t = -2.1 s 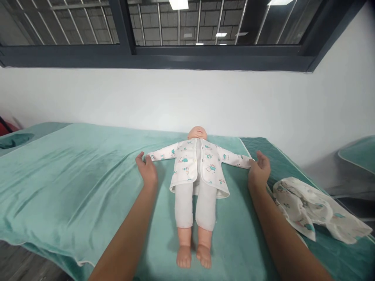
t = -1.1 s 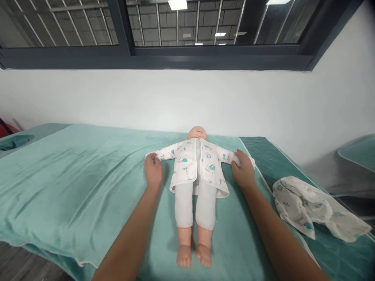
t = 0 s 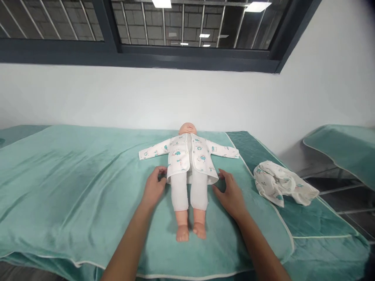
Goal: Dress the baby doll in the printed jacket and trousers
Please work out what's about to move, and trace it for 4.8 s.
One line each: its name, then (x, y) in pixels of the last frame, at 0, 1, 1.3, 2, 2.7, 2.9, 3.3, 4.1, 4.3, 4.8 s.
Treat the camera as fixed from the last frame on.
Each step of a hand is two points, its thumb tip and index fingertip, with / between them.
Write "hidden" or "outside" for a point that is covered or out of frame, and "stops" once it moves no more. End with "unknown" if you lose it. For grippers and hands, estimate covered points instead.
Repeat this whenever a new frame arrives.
left hand: (164, 179)/(168, 171) (172, 181)/(170, 167) (168, 175)/(168, 168) (163, 168)/(160, 162) (158, 167)/(158, 165) (158, 169)/(157, 165) (160, 171)/(158, 164) (161, 174)/(159, 165) (166, 173)/(162, 164) (165, 179)/(163, 163)
right hand: (215, 184)/(219, 169) (216, 178)/(216, 171) (213, 178)/(212, 171) (216, 169)/(213, 169) (220, 168)/(217, 168) (221, 168)/(218, 168) (221, 170)/(220, 166) (219, 171)/(226, 165) (214, 175)/(221, 169) (222, 177)/(225, 169)

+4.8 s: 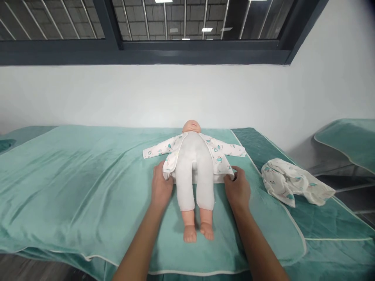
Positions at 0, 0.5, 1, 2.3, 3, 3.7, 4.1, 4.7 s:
white printed baby trousers: (294, 181) (294, 181) (281, 181) (171, 203) (135, 205) (167, 245) (183, 218) (187, 219)
left hand: (170, 178)/(168, 162) (166, 180)/(166, 171) (180, 199)/(187, 200) (171, 194)/(168, 169) (134, 148)/(117, 150) (174, 167)/(175, 175) (180, 182)/(179, 183) (196, 203)/(204, 183)
right hand: (228, 175)/(232, 168) (259, 186)/(264, 172) (285, 185)/(285, 178) (176, 196)/(170, 193) unknown

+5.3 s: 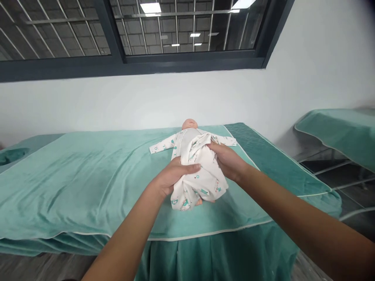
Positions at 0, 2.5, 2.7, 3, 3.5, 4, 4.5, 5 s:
white printed baby trousers: (198, 172) (210, 182) (211, 181) (204, 170) (201, 167) (199, 164) stops
baby doll: (190, 131) hidden (198, 146) (199, 140) (198, 136) stops
left hand: (201, 164)/(204, 159) (222, 169)/(221, 164) (219, 163)/(218, 158) (210, 153)/(209, 150) (200, 147)/(197, 152) (190, 144)/(190, 148) (188, 138)/(188, 146) (197, 147)/(195, 149)

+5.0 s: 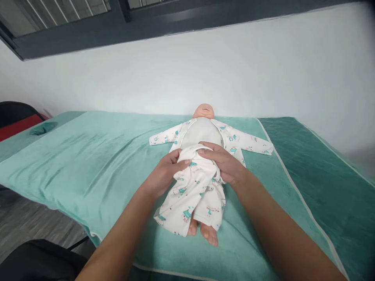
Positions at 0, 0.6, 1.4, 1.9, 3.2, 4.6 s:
white printed baby trousers: (192, 190) (191, 189) (192, 186) (196, 185) (198, 224) (189, 215)
left hand: (193, 160)/(192, 159) (200, 177)/(196, 161) (194, 142)/(190, 150) (191, 157)/(191, 148) (179, 240)/(178, 219) (167, 197)/(166, 196)
right hand: (196, 153)/(193, 152) (199, 154)/(202, 154) (190, 166)/(195, 169) (193, 152)/(189, 150) (198, 197)/(195, 194) (191, 213)/(194, 197)

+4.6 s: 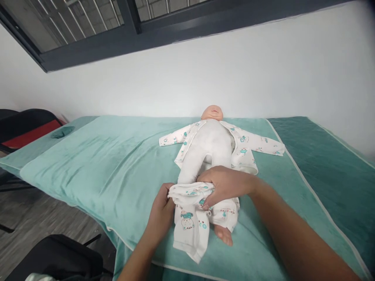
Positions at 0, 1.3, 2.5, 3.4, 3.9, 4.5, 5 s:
white printed baby jacket: (216, 144) (216, 144) (216, 144) (216, 144) (216, 144) (215, 140) (209, 137)
white printed baby trousers: (200, 212) (204, 214) (201, 199) (201, 200) (203, 192) stops
left hand: (178, 195)/(178, 194) (193, 235)/(195, 229) (178, 184)/(178, 188) (180, 201)/(179, 207) (175, 181)/(174, 187) (188, 153)/(184, 148) (191, 128)/(193, 130)
right hand: (204, 210)/(205, 196) (209, 218)/(203, 200) (207, 184)/(207, 184) (203, 196)/(194, 183) (206, 173)/(205, 175) (222, 141)/(223, 147) (228, 136)/(228, 139)

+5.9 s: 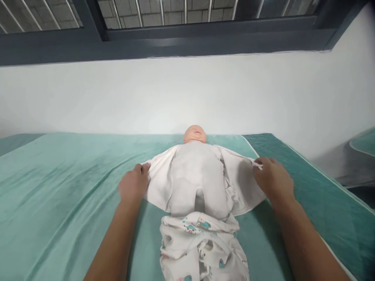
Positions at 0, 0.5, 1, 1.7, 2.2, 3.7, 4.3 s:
white printed baby trousers: (202, 248) (202, 248) (201, 262) (202, 261) (204, 252) (204, 236) (204, 239)
left hand: (147, 165)/(144, 173) (187, 187)/(180, 194) (185, 254)/(191, 235) (184, 221)/(180, 222) (187, 221)/(169, 220) (180, 172)/(176, 178) (178, 194)/(175, 194)
right hand: (256, 165)/(253, 162) (218, 176)/(219, 178) (201, 279)/(206, 254) (201, 267)/(208, 243) (200, 216)/(199, 210) (219, 167)/(222, 174) (227, 191)/(226, 191)

